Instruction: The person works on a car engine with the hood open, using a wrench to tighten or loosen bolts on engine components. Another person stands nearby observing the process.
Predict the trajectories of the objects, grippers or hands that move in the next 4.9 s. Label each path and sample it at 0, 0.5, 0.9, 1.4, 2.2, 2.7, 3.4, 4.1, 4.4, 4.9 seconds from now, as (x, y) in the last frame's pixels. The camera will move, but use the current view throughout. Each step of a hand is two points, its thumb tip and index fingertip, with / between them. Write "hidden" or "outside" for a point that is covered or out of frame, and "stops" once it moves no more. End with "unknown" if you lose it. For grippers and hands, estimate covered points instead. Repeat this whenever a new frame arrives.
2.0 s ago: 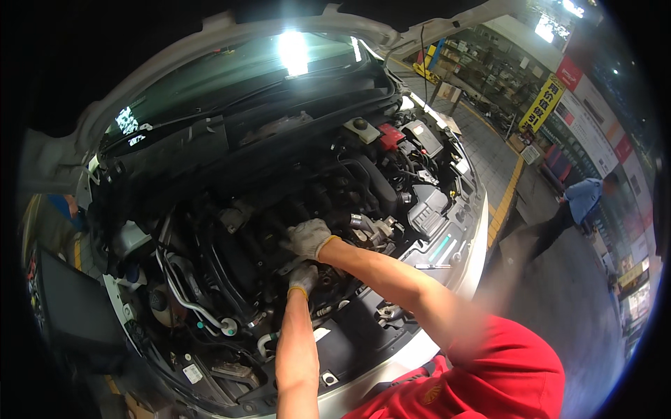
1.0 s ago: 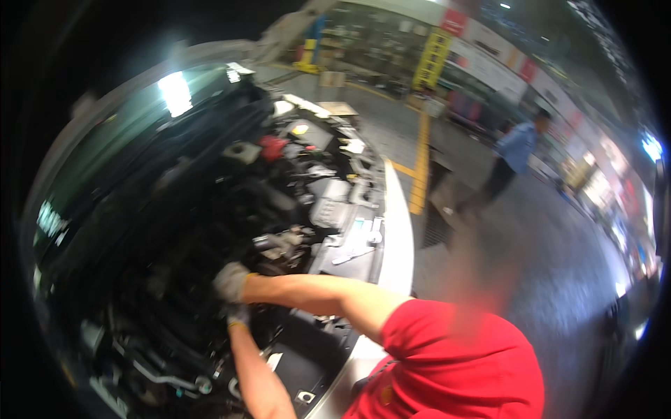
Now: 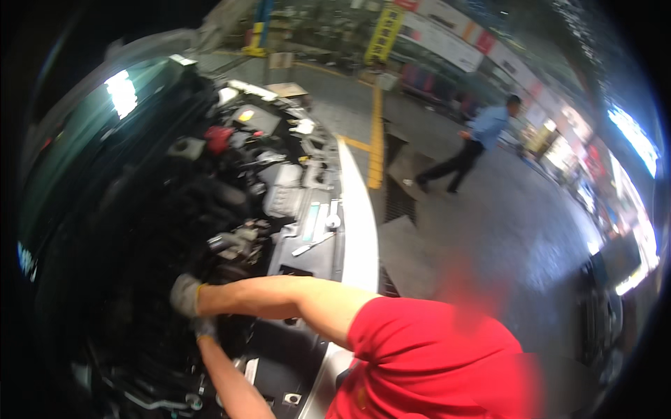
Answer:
left hand: (209, 303)/(209, 297) (228, 302)/(227, 297) (218, 288)/(222, 287) (227, 290)/(227, 291) (219, 286)/(222, 285) (224, 290)/(226, 289) (219, 292)/(219, 289) (217, 282)/(218, 279) (212, 278)/(213, 275) (213, 268)/(212, 265)
right hand: (185, 305)/(184, 305) (198, 314)/(205, 299) (196, 291)/(202, 279) (183, 294)/(189, 280) (189, 292)/(197, 281) (186, 296)/(191, 282) (187, 288)/(190, 275) (202, 288)/(200, 276) (191, 285)/(193, 273) (177, 283)/(181, 268)

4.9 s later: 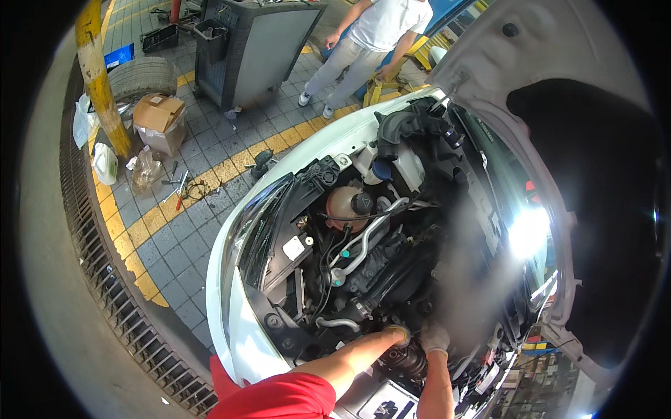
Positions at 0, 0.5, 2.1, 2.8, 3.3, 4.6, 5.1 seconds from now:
left hand: (406, 340)/(405, 337) (403, 346)/(400, 344) (374, 326)/(377, 325) (380, 326)/(384, 322) (371, 328)/(375, 328) (369, 316)/(371, 316) (395, 338)/(393, 325)
right hand: (423, 318)/(427, 322) (419, 337)/(421, 338) (403, 316)/(403, 319) (404, 309)/(405, 315) (397, 331)/(399, 332) (402, 327)/(400, 331) (447, 350)/(438, 350)

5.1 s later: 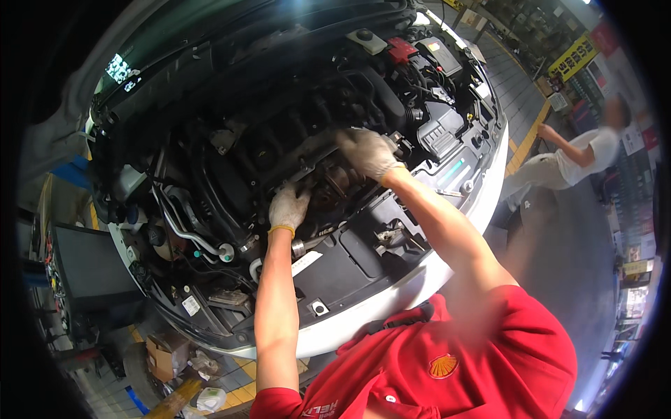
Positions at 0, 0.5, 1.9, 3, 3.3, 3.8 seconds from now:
silver combination wrench: (326, 154) (398, 238) (348, 279) stops
left hand: (311, 188)/(300, 181) (311, 258)/(302, 248) (337, 266)/(319, 259) (380, 300)/(351, 288) (318, 369)/(319, 358) (289, 418)/(277, 418)
right hand: (338, 134)/(341, 137) (424, 231)/(414, 244) (382, 228)/(376, 220) (410, 281)/(382, 284) (341, 366)/(319, 373) (342, 414)/(333, 416)

